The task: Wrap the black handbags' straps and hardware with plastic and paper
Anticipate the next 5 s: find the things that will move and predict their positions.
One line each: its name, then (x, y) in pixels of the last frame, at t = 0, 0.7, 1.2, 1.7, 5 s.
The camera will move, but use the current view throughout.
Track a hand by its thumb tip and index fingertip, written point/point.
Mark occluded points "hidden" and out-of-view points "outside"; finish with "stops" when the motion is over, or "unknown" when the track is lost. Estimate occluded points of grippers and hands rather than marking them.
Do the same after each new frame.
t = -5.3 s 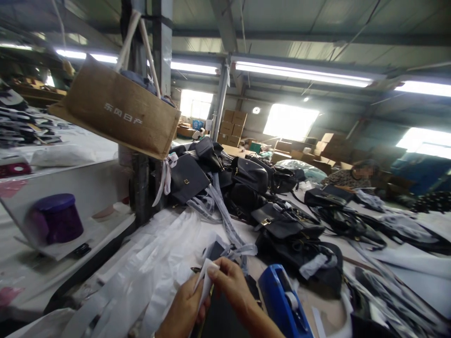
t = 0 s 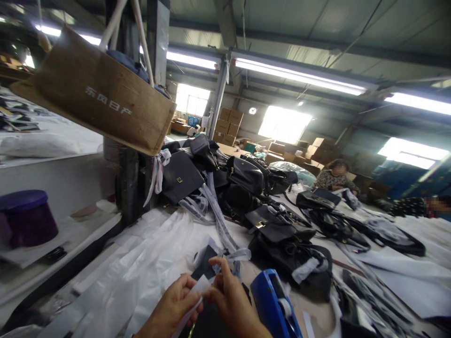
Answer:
white wrapping paper: (193, 300) (187, 294) (190, 312) (184, 306) hidden
black handbag with gold zipper: (214, 319) (214, 306) (217, 332) outside hidden
left hand: (203, 288)/(200, 293) (196, 277)/(201, 286) (207, 282)/(205, 287) (183, 291)/(194, 306) unknown
right hand: (212, 293)/(208, 271) (206, 282)/(202, 273) (200, 274)/(202, 282) (201, 282)/(199, 285) outside

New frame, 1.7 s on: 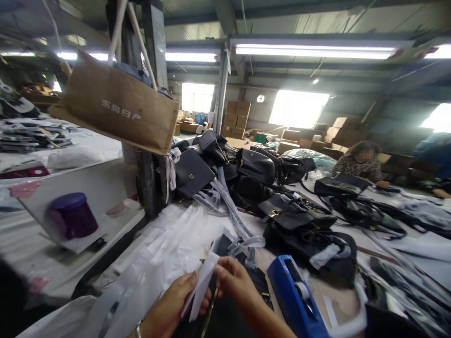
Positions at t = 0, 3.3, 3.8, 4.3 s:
right hand: (215, 263)/(215, 267) outside outside unknown

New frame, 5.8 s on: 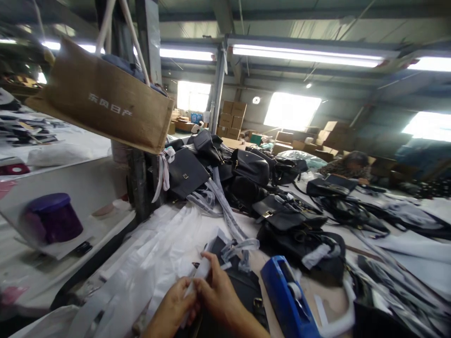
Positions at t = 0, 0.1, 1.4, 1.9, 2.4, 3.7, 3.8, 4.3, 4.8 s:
white wrapping paper: (197, 281) (195, 278) (192, 296) stops
white wrapping paper: hidden hidden hidden outside outside (269, 317) (272, 319) (278, 329) (285, 332)
black handbag with gold zipper: (236, 299) (235, 304) (229, 318) (229, 318) (229, 318) outside outside (215, 316) (213, 313)
left hand: (202, 286)/(199, 291) (203, 288)/(199, 290) outside outside outside (271, 324)/(280, 311) (272, 332)/(285, 317) (281, 335)/(289, 313) (292, 312)/(292, 305)
right hand: (199, 281)/(201, 257) (195, 281)/(200, 259) (236, 313)/(234, 304) (233, 331)/(229, 313) outside (286, 301)/(282, 298) (287, 301)/(283, 299) (287, 297)/(286, 284) (304, 296)/(290, 285)

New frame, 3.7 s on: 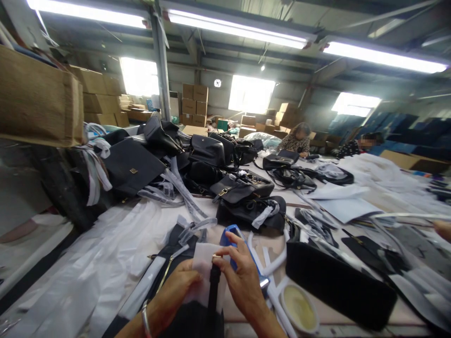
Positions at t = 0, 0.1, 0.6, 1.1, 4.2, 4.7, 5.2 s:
white wrapping paper: (205, 277) (207, 278) (213, 283) (217, 284) hidden (225, 295) (230, 285)
black handbag with gold zipper: (182, 310) (182, 312) (172, 295) (169, 293) hidden (169, 305) (175, 288)
left hand: (206, 282)/(216, 269) (206, 288)/(220, 272) (213, 287)/(224, 268) (220, 266)/(227, 261) unknown
right hand: (220, 259)/(217, 258) (221, 260)/(218, 259) (223, 256)/(225, 246) (233, 250)/(228, 246) unknown

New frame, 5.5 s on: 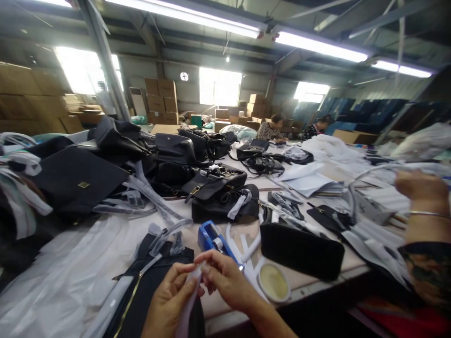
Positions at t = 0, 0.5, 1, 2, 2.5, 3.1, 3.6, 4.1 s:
white wrapping paper: (192, 293) (189, 293) (183, 296) (186, 292) (187, 290) (189, 286) (187, 287) (181, 309)
black handbag with gold zipper: (144, 296) (148, 294) (143, 296) (138, 310) (136, 301) (135, 303) (132, 322) (131, 323)
left hand: (199, 276)/(194, 272) (199, 276)/(194, 273) (193, 277)/(189, 273) (196, 280)/(194, 276) (191, 282)/(192, 274) (193, 278)/(192, 276) (195, 282)/(188, 266) (183, 291)/(195, 298)
right hand: (202, 268)/(196, 264) (247, 258)/(245, 262) (240, 265)/(242, 275) (200, 278)/(196, 282) (199, 275)/(198, 264) (196, 277)/(193, 268) (194, 270)/(194, 277) (197, 291)/(193, 281)

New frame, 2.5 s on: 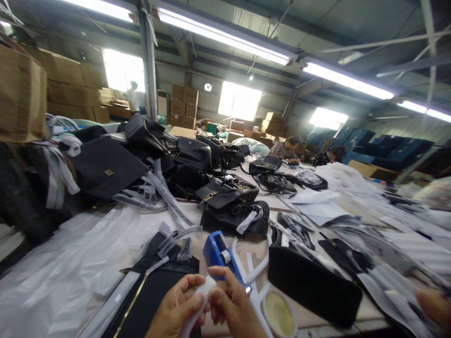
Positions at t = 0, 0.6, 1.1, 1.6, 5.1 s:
white wrapping paper: (200, 300) (203, 297) (199, 297) (192, 320) (205, 304)
black handbag with gold zipper: (151, 300) (150, 302) (145, 322) (144, 322) (160, 302)
left hand: (207, 294)/(205, 284) (209, 289)/(204, 287) (209, 294)/(200, 274) (198, 301)/(206, 311) (209, 297)/(209, 308)
right hand: (213, 287)/(209, 275) (212, 289)/(206, 279) (208, 281)/(205, 289) (210, 304)/(203, 292) (237, 307)/(231, 310)

